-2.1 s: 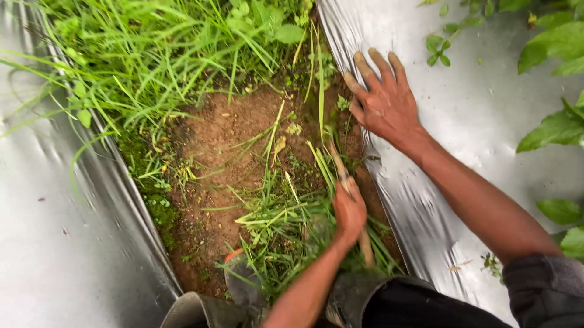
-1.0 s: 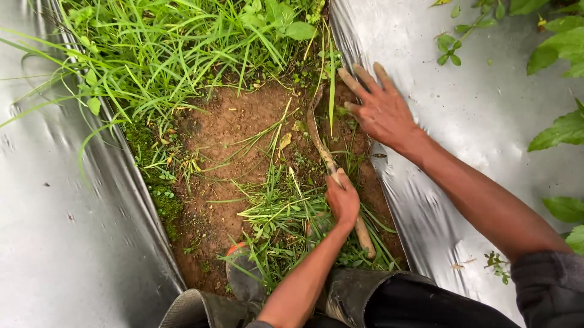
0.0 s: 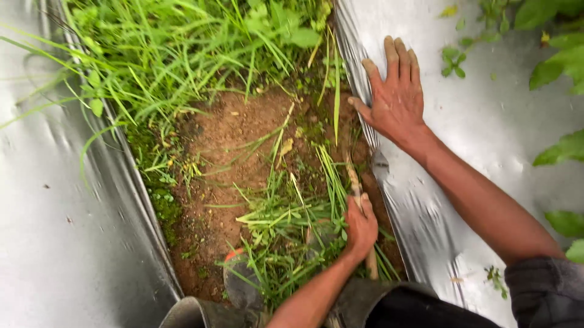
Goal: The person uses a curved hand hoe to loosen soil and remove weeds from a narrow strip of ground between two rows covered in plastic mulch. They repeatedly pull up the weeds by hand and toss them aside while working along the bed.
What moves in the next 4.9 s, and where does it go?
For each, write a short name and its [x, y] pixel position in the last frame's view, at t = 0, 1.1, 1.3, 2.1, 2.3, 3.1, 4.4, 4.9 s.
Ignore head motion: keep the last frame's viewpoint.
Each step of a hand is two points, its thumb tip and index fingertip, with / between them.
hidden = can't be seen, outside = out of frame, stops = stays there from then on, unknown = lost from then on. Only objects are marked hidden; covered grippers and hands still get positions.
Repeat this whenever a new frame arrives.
curved hand hoe with wooden handle: [356, 190] [327, 122] [334, 142] [335, 142] [342, 157] [324, 137] [334, 151] [325, 152]
left hand: [362, 193]/[361, 198] [338, 136]/[331, 131] [341, 146]/[340, 150] [343, 152]/[345, 154] [348, 166]/[349, 165] [326, 138]/[335, 153] [332, 153]/[343, 173] [326, 156]/[337, 171]
right hand: [350, 95]/[366, 55] [360, 79]/[347, 34] [362, 75]/[347, 33] stops

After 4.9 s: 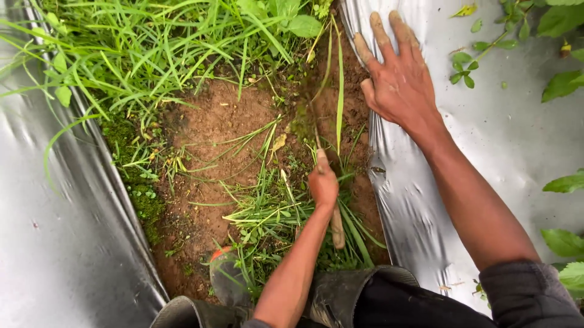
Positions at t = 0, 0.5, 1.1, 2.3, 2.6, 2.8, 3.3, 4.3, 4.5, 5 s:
curved hand hoe with wooden handle: [321, 155] [329, 131] [319, 135] [326, 132] [324, 127] [324, 131] [322, 132] [228, 124] [251, 180] [257, 159]
broad-leaved weed plant: [288, 17] [288, 17] [288, 17] [288, 17] [288, 17] [288, 17] [288, 17] [288, 17] [304, 64] [280, 55]
left hand: [323, 160]/[333, 176] [332, 141]/[336, 152] [320, 141]/[335, 154] [322, 133]/[338, 150] [322, 127]/[336, 148] [324, 132]/[338, 152] [322, 131]/[334, 152] [233, 137]/[230, 142] [247, 186]/[240, 190] [250, 168]/[249, 166]

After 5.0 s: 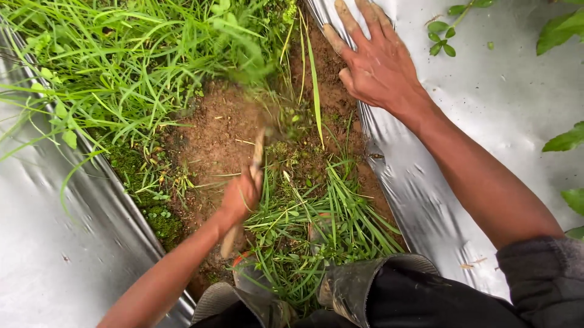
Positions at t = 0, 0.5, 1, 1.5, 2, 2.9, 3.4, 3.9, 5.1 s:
curved hand hoe with wooden handle: [256, 164] [256, 173] [204, 188] [219, 143] [248, 159] [257, 195] [215, 189] [209, 194] [211, 279]
broad-leaved weed plant: [251, 62] [250, 76] [245, 84] [288, 111] [301, 113] [314, 145] [304, 143] stops
left hand: [251, 174]/[250, 172] [253, 180]/[246, 173] [223, 202]/[215, 205] [233, 158]/[226, 166] [249, 169]/[237, 169] [252, 213]/[244, 202] [223, 213]/[229, 207] [228, 226]/[226, 216] [222, 291]/[220, 290]
right hand: [346, 65]/[322, 24] [343, 68]/[319, 27] [260, 134]/[245, 106] [301, 185]/[317, 182] [308, 191]/[310, 184] [310, 190]/[326, 174] [292, 214]/[294, 187] [276, 253]/[269, 233] [97, 181]/[114, 175]

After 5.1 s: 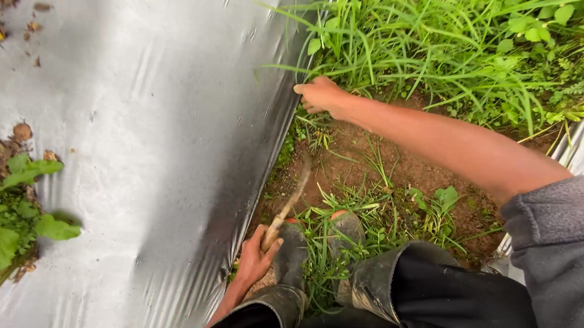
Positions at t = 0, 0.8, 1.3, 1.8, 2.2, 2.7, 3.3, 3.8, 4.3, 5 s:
curved hand hoe with wooden handle: [277, 223] [265, 225] [263, 213] [254, 242] [272, 190] [281, 183] [284, 164] [288, 185] [284, 176] [278, 185]
left hand: [280, 240]/[275, 237] [270, 231]/[271, 246] [267, 227]/[269, 239] [259, 248]/[258, 265] [277, 203]/[278, 214] [287, 187]/[286, 204] [289, 177]/[287, 193] [293, 201]/[288, 209] [288, 190]/[287, 199] [281, 199]/[281, 206]
right hand: [296, 91]/[300, 94] [291, 90]/[293, 90] [292, 94]/[303, 77] [290, 90]/[300, 80] [294, 69]/[296, 78] [318, 56]/[323, 64] [368, 102]/[350, 69] [312, 69]/[318, 69] [314, 65]/[330, 44] [318, 52]/[321, 35]

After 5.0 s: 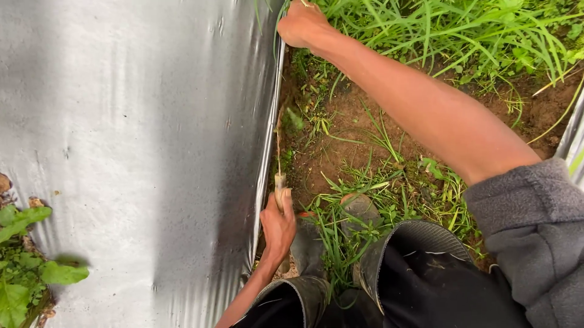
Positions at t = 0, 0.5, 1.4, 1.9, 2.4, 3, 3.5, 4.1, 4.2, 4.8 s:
curved hand hoe with wooden handle: [280, 180] [277, 193] [279, 186] [286, 192] [280, 192] [281, 188] [281, 187] [291, 162] [293, 160] [292, 156]
left hand: [286, 195]/[288, 201] [284, 203]/[283, 213] [285, 200]/[288, 209] [294, 203]/[293, 211] [286, 204]/[287, 211] [287, 201]/[276, 198] [288, 201]/[278, 197] [298, 174]/[298, 183] [300, 174]/[300, 184] [297, 168]/[299, 180]
right hand: [296, 28]/[296, 8] [295, 28]/[294, 5] [299, 35]/[295, 9] [299, 42]/[295, 20] [285, 134]/[299, 78] [323, 117]/[320, 110] [304, 101]/[314, 97] [323, 89]/[322, 90] [326, 89]/[326, 92] [319, 90]/[322, 97]

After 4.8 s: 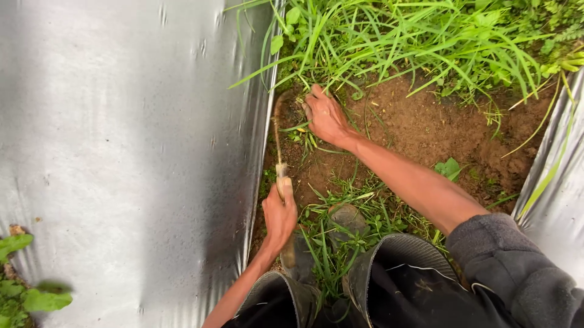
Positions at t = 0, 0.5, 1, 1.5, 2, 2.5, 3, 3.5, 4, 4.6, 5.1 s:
curved hand hoe with wooden handle: [282, 170] [280, 167] [284, 165] [285, 166] [276, 186] [275, 195] [272, 193] [269, 197] [281, 190] [284, 189] [281, 193]
small grassy weed tuft: [304, 137] [304, 137] [304, 137] [304, 137] [304, 137] [306, 137] [312, 137] stops
left hand: [286, 182]/[290, 194] [285, 185]/[292, 193] [286, 180]/[294, 190] [291, 180]/[300, 194] [281, 198]/[288, 219] [277, 206]/[282, 227] [273, 206]/[274, 227] [270, 207]/[280, 229] [284, 203]/[292, 227] [289, 207]/[293, 222] [280, 210]/[284, 224]
right hand: [307, 104]/[310, 111] [305, 102]/[309, 108] [306, 103]/[307, 109] [307, 103]/[308, 108] [325, 128]/[338, 122] [307, 155]/[305, 143] [317, 139]/[320, 137] stops

